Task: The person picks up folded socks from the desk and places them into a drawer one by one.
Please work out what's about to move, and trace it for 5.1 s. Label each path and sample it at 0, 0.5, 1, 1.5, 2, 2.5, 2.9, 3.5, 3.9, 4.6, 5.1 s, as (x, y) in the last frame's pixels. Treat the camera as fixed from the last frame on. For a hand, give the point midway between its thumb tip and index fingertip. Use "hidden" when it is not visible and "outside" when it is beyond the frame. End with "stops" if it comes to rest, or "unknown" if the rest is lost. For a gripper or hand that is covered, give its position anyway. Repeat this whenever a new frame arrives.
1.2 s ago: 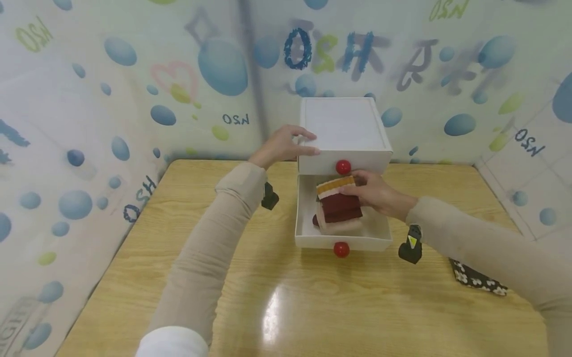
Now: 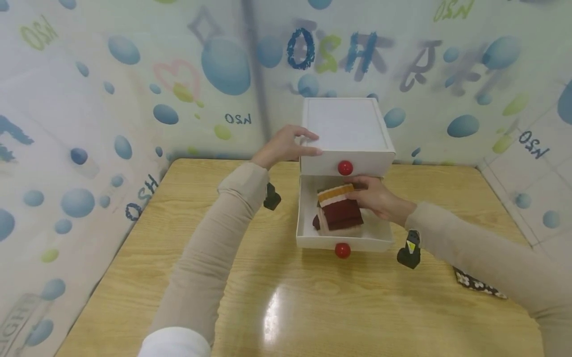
white drawer with red knob: (343, 242) (343, 242) (343, 242) (343, 242) (343, 242) (343, 242) (343, 242) (344, 241) (343, 239) (344, 222) (342, 204)
right hand: (341, 188) (348, 189) (349, 195) (357, 226) (363, 257) (351, 261) (345, 259) (342, 255) (342, 253) (340, 232) (340, 212)

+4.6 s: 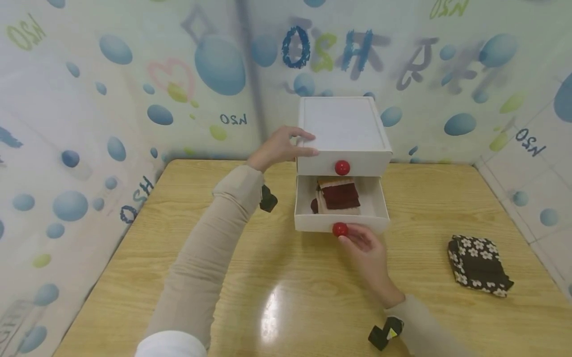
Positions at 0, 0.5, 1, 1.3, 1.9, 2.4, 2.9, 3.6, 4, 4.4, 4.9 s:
white drawer with red knob: (341, 222) (340, 204) (338, 189) stops
white drawer with red knob: hidden hidden (332, 204) (332, 204) (332, 204) (332, 204) (333, 203) (333, 203) (332, 204) (332, 204) (333, 215)
right hand: (338, 233) (337, 213) (335, 196) (335, 190) (337, 191) (334, 205) (327, 208) (327, 208) (327, 209) (327, 209) (328, 222)

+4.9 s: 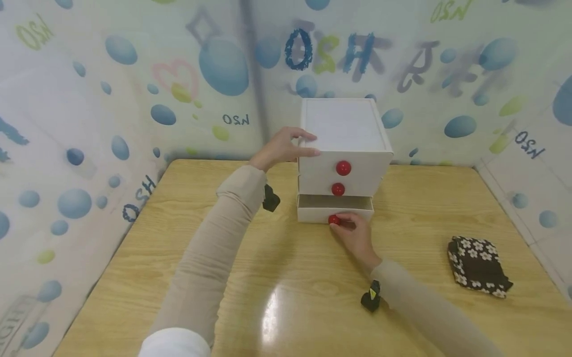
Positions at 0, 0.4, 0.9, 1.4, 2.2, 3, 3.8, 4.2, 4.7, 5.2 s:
white drawer with red knob: (334, 215) (337, 230) (339, 247) (337, 258) stops
right hand: (329, 222) (332, 237) (334, 255) (334, 267) (335, 270) (366, 270) (451, 221) (471, 224) (475, 233) (470, 240)

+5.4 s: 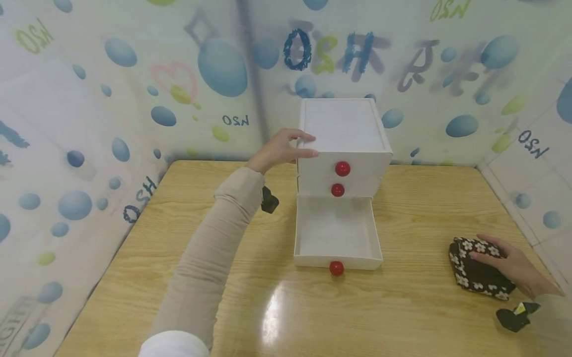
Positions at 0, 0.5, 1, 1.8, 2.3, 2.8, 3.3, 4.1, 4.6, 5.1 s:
folded dark brown socks with white flowers: (480, 268) (480, 268) (478, 268) (477, 268) (477, 267) (477, 266) (472, 254) (428, 232) (389, 226) (362, 227)
right hand: (471, 242) (472, 242) (475, 243) (473, 239) (482, 242) (482, 241) (478, 228) (427, 205) (389, 201) (361, 201)

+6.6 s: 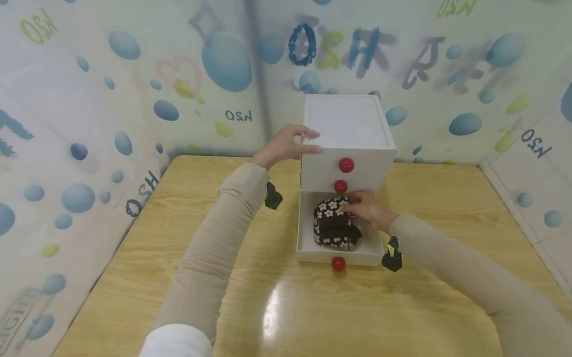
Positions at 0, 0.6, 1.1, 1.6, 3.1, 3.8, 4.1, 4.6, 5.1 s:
right hand: (340, 203) (341, 204) (347, 208) (352, 221) (341, 271) (338, 269) stops

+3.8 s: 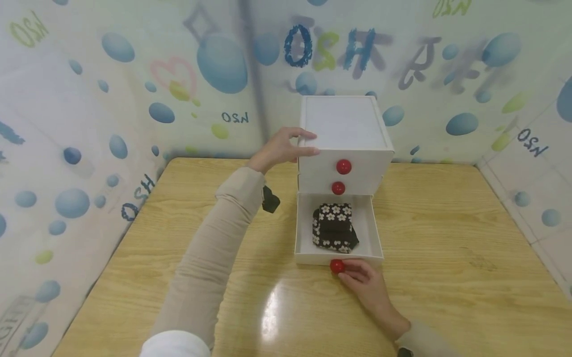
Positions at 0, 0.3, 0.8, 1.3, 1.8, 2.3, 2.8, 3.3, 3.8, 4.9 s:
white drawer with red knob: (338, 260) (338, 259) (337, 259) (337, 259) (338, 249) (338, 232) (335, 219) (334, 206) (334, 202) (333, 201)
right hand: (336, 271) (336, 270) (335, 270) (335, 270) (335, 259) (334, 241) (332, 226) (330, 213) (331, 208) (330, 206)

